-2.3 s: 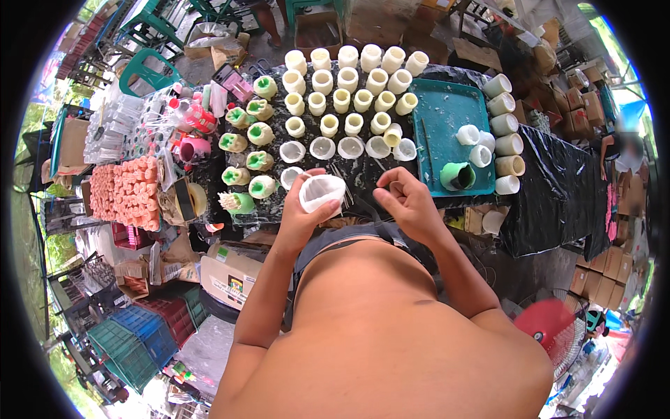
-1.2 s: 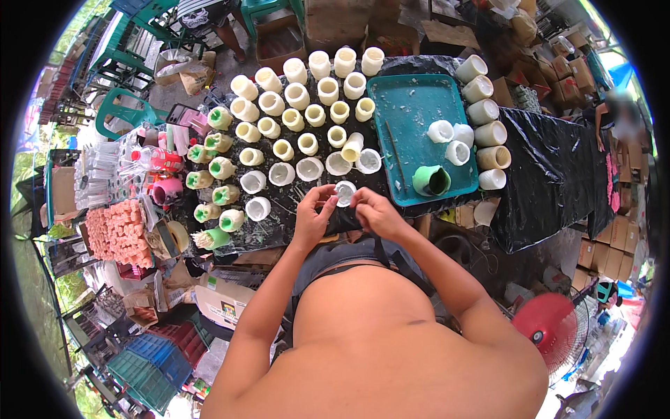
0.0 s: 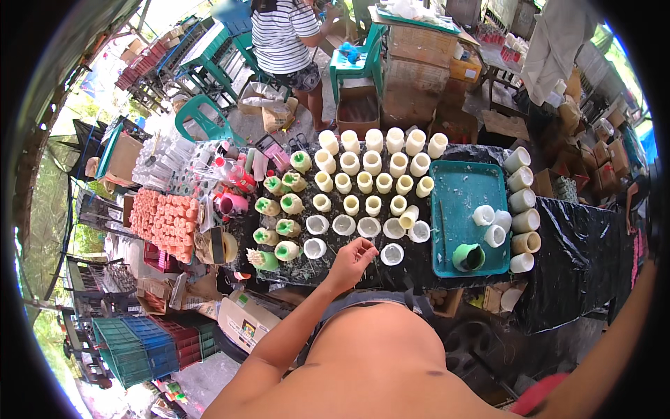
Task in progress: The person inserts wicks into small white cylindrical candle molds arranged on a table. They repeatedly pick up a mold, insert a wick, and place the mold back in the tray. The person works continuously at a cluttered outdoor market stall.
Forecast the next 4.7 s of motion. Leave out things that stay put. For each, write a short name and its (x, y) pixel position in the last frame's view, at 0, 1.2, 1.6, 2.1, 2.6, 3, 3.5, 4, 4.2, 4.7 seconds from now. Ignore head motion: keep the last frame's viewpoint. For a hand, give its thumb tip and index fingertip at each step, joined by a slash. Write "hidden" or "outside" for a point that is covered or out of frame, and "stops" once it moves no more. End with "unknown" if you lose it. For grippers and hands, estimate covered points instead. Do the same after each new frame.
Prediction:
small white translucent candle mold: (483, 216) (483, 216) (485, 217) (410, 236) (319, 298) (295, 296) (297, 276) (316, 301) (320, 300) (306, 280)
left hand: (373, 252)/(373, 252) (376, 250)/(377, 251) (355, 246)/(357, 248) (310, 269)/(318, 273) (301, 287)/(314, 288) (276, 291)/(294, 289) (286, 276)/(299, 268) (308, 262)/(316, 269) (314, 262)/(320, 265) (291, 255)/(295, 258)
right hand: (579, 160)/(584, 138) (607, 175)/(619, 135) (481, 224)/(488, 212) (412, 250)/(418, 242) (336, 274)/(340, 268) (340, 254)/(346, 250) (341, 260)/(342, 260) (321, 269)/(320, 269) (323, 271)/(323, 268) (298, 252)/(295, 240)

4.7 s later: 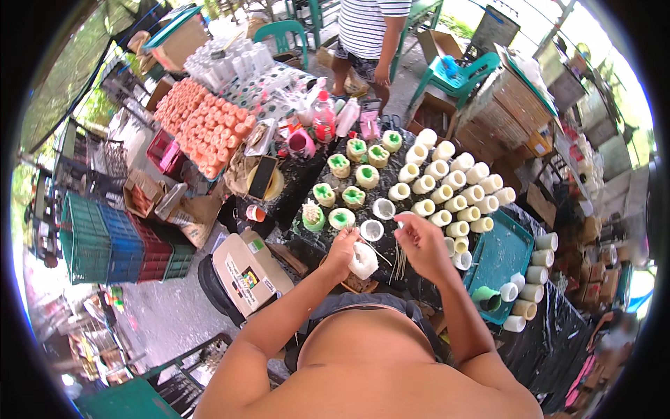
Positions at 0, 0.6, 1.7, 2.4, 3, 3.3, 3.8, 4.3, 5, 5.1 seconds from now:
small white translucent candle mold: (362, 260) (346, 266) (379, 259) (385, 273) (330, 237) (327, 249) (334, 255) (336, 252) stops
thin metal wick needle: hidden hidden hidden hidden (407, 248) (400, 271) (393, 274) (392, 272) hidden hidden
left hand: (356, 228)/(358, 232) (327, 240)/(334, 245) (382, 222)/(387, 233) (404, 237)/(401, 239) (357, 213)/(353, 217) (373, 217)/(373, 223) (379, 223)/(386, 224) (373, 219)/(378, 223) (376, 219)/(388, 224) (374, 216)/(380, 221)
right hand: (396, 235)/(396, 221) (286, 180)/(284, 175) (401, 256)/(384, 264) (405, 256)/(408, 256) (425, 276)/(422, 257) (415, 287)/(415, 274) (407, 289)/(412, 282) (402, 290)/(408, 290) (390, 290)/(395, 286) (394, 288)/(398, 284)

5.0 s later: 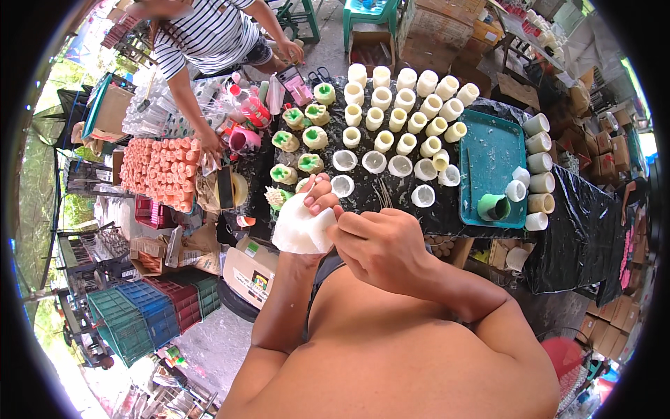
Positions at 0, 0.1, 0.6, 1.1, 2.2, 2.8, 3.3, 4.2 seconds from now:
small white translucent candle mold: (304, 226) (300, 225) (306, 228) (330, 215) (340, 207) (354, 229) (352, 226) (364, 231)
short white candle wick: hidden hidden hidden hidden (349, 258) (361, 250) (351, 255) hidden
left hand: (312, 180)/(317, 181) (308, 178)/(307, 182) (317, 182)/(306, 197) (298, 180)/(309, 185) (327, 206)/(334, 207) (346, 217)/(351, 217) (332, 215)/(339, 219) (380, 254)/(354, 216)
right hand: (346, 247)/(345, 242) (348, 244)/(347, 239) (346, 243)/(347, 238) (349, 247)/(342, 189) (341, 240)/(345, 191) (357, 222)/(357, 217) (365, 231)/(356, 218) (379, 232)/(373, 225)

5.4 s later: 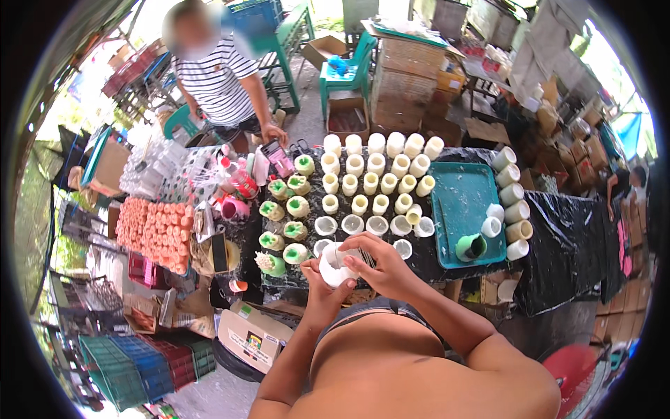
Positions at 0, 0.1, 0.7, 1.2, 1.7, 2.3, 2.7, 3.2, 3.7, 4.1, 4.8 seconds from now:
small white translucent candle mold: (338, 266) (345, 262) (341, 264) (349, 266) (356, 268) (356, 275) (354, 278) (353, 277) (353, 283) (353, 285) (349, 289)
short white candle wick: hidden hidden hidden hidden (329, 236) (335, 246) (335, 249) (334, 250) (336, 255) (340, 260) (328, 266)
left hand: (353, 278)/(327, 262) (344, 273)/(330, 258) (327, 246)/(323, 245) (326, 249)/(328, 248) (317, 241)/(332, 237) (327, 251)/(329, 243) (327, 252)/(331, 246) (327, 252)/(329, 247) (331, 255)/(332, 249) (331, 259)/(333, 249) (324, 259)/(326, 260)
right hand: (349, 261)/(347, 253) (347, 259)/(347, 251) (343, 252)/(347, 251) (345, 261)/(346, 254) (348, 243)/(345, 255) (346, 251)/(344, 263) (342, 254)/(343, 265) (341, 256)/(343, 269) (342, 262)/(342, 274) (338, 267)/(341, 278) (333, 275)/(334, 273)

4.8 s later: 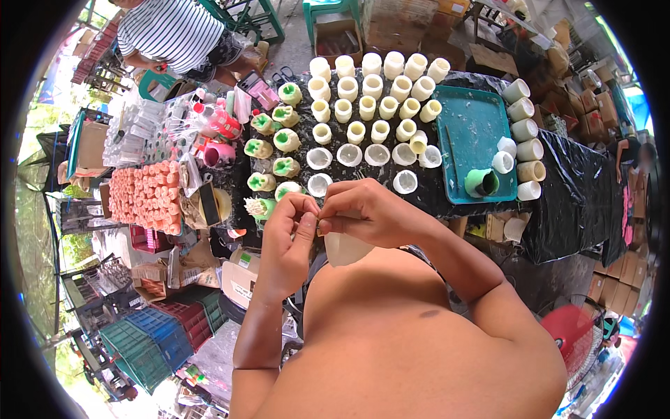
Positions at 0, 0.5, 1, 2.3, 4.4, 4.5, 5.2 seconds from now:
small white translucent candle mold: (347, 244) (351, 247) (364, 254) (323, 198) (267, 184) (263, 185) (331, 204)
thin metal wick needle: hidden hidden hidden hidden (327, 214) (336, 214) (450, 201)
short white candle wick: (318, 219) (323, 228) (327, 237) hidden hidden hidden hidden
left hand: (313, 211)/(315, 211) (321, 222)/(318, 218) (319, 237)/(317, 235) (316, 217)/(309, 192) (247, 175)/(257, 164) (238, 178)/(248, 166) (342, 206)/(326, 191)
right hand: (326, 229)/(326, 226) (328, 233)/(329, 227) (340, 239)/(337, 234) (354, 193)/(350, 195) (373, 233)/(367, 233) (377, 230)/(372, 231) (459, 188)/(460, 193)

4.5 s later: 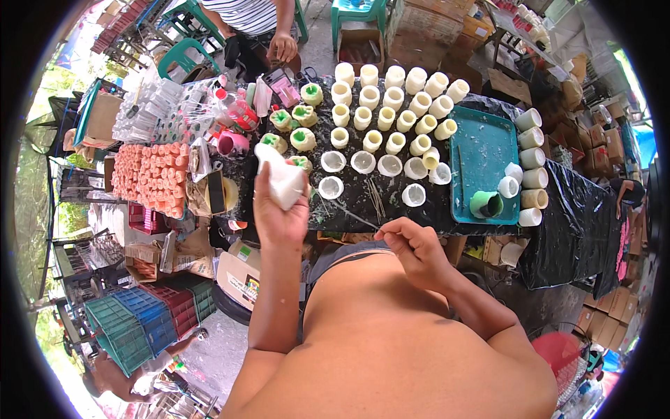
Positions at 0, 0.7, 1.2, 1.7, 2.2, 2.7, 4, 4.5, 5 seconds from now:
small white translucent candle mold: (282, 178) (341, 208) (360, 186) stops
thin metal wick needle: (352, 216) (458, 217) (505, 217) (443, 192) (372, 201) hidden hidden hidden hidden
short white candle wick: hidden hidden hidden hidden (325, 208) (323, 205) (252, 214) (363, 227) (438, 225)
left hand: (259, 167)/(269, 157) (351, 210)/(337, 193) (360, 197)/(360, 177) (349, 213)/(346, 203) (317, 224)/(314, 224) (333, 221)/(328, 223) (249, 217)/(249, 217) (345, 212)/(344, 213) (411, 215)/(411, 204)
right hand: (389, 236)/(384, 236) (469, 205)/(469, 211) (517, 239)/(517, 254) (458, 217)/(453, 218) (380, 213)/(377, 215) (382, 208)/(388, 209) (395, 207)/(393, 211) (366, 222)/(368, 220) (436, 226)/(437, 227)

